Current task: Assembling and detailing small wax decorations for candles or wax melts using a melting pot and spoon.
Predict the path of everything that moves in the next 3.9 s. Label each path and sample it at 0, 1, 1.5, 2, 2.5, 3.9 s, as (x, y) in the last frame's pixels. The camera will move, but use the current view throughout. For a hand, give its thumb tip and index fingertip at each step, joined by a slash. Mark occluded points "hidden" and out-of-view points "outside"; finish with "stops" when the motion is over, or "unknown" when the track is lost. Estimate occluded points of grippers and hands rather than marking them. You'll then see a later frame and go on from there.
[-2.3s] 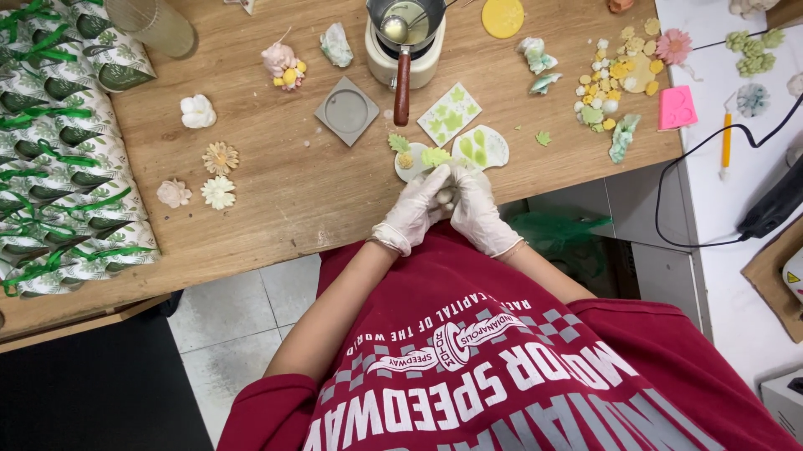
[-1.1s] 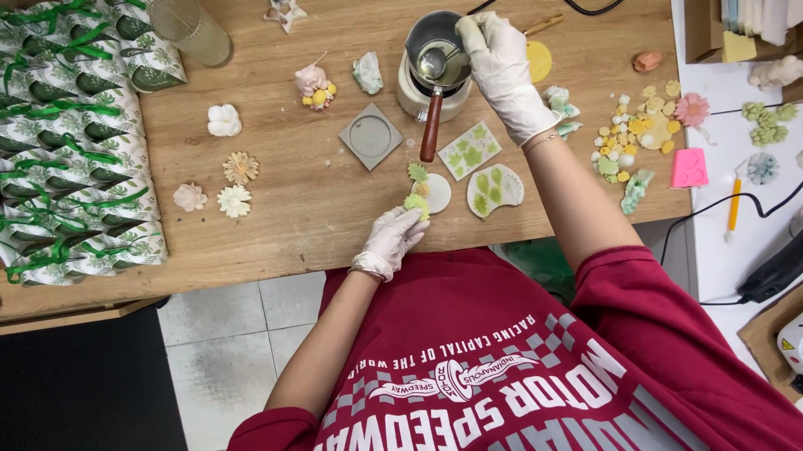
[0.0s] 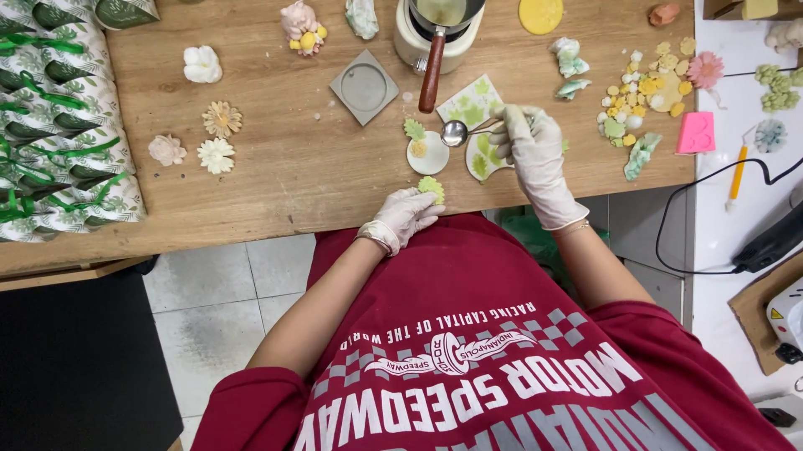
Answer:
small metal spoon: (469, 130) (466, 147) (476, 119) (447, 22) (440, 16) (440, 16)
serrated green wax leaf: (430, 189) (434, 192) (440, 184) (447, 177) (446, 175) (451, 169)
left hand: (431, 197)/(433, 193) (434, 198)/(436, 194) (441, 191)/(443, 188) (449, 185)/(452, 182) (448, 184)/(450, 179) (452, 202)/(447, 201)
right hand: (511, 106)/(496, 115) (489, 137)/(481, 135) (527, 101)/(511, 107) outside/(483, 9) (520, 66)/(528, 52) (458, 166)/(465, 160)

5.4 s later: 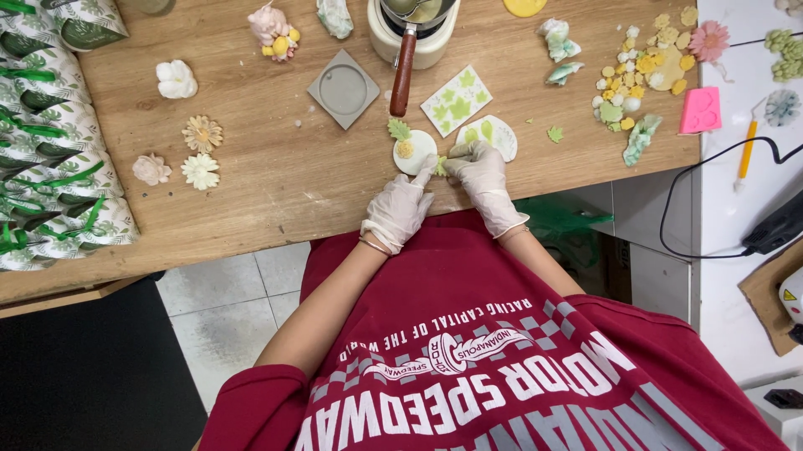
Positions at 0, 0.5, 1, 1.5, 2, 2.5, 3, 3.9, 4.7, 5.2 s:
right hand: (443, 161)/(451, 155) (444, 162)/(451, 155) (444, 161)/(451, 155) (444, 162)/(452, 155) (444, 161)/(451, 155) (445, 162)/(452, 155) (445, 161)/(451, 155) (445, 161)/(452, 156) (465, 151)/(463, 160) (481, 164)/(477, 171)

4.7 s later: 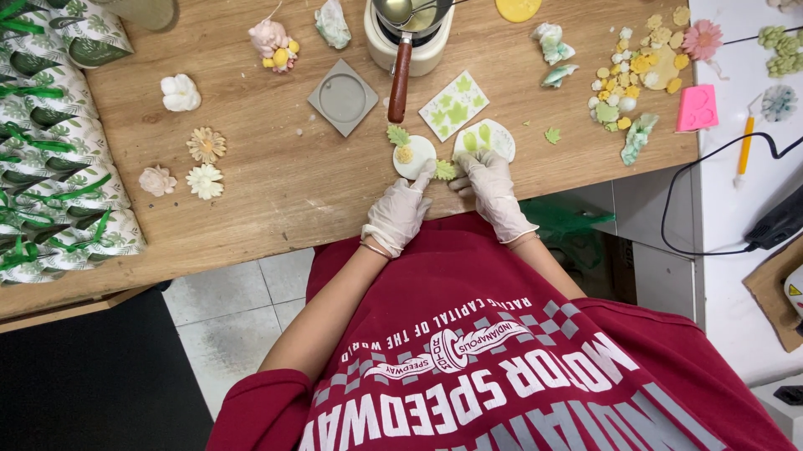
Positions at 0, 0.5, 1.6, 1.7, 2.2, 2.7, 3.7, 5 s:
pale green wax flower: (606, 111) (606, 111) (607, 116) (613, 110) (563, 131) (540, 151) (551, 133) (559, 149)
small green wax maple leaf: (552, 134) (552, 134) (552, 134) (552, 134) (552, 134) (552, 134) (552, 134) (496, 140)
right hand: (462, 154)/(460, 163) (478, 166)/(474, 173) (591, 126)/(611, 107) (591, 122)/(607, 108) (582, 125)/(564, 126) (535, 153)/(534, 149) (543, 138)/(557, 125) (501, 143)/(501, 139)

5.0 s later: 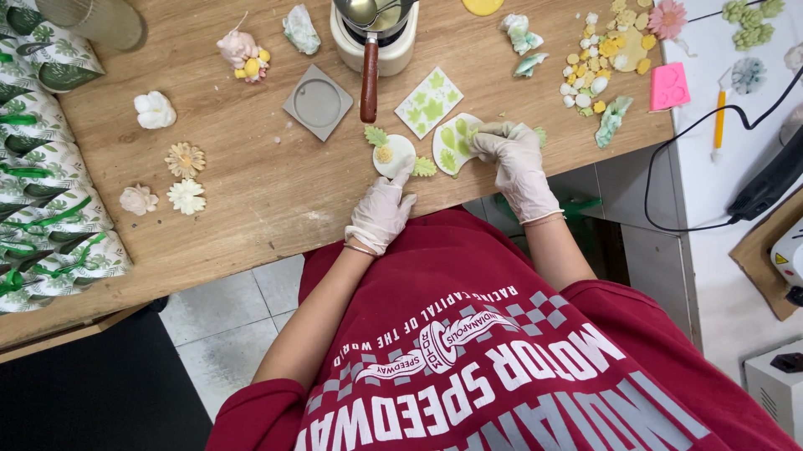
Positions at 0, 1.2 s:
left hand: (413, 199)/(409, 156) (378, 145)/(349, 126)
right hand: (478, 136)/(478, 132) (394, 141)/(388, 126)

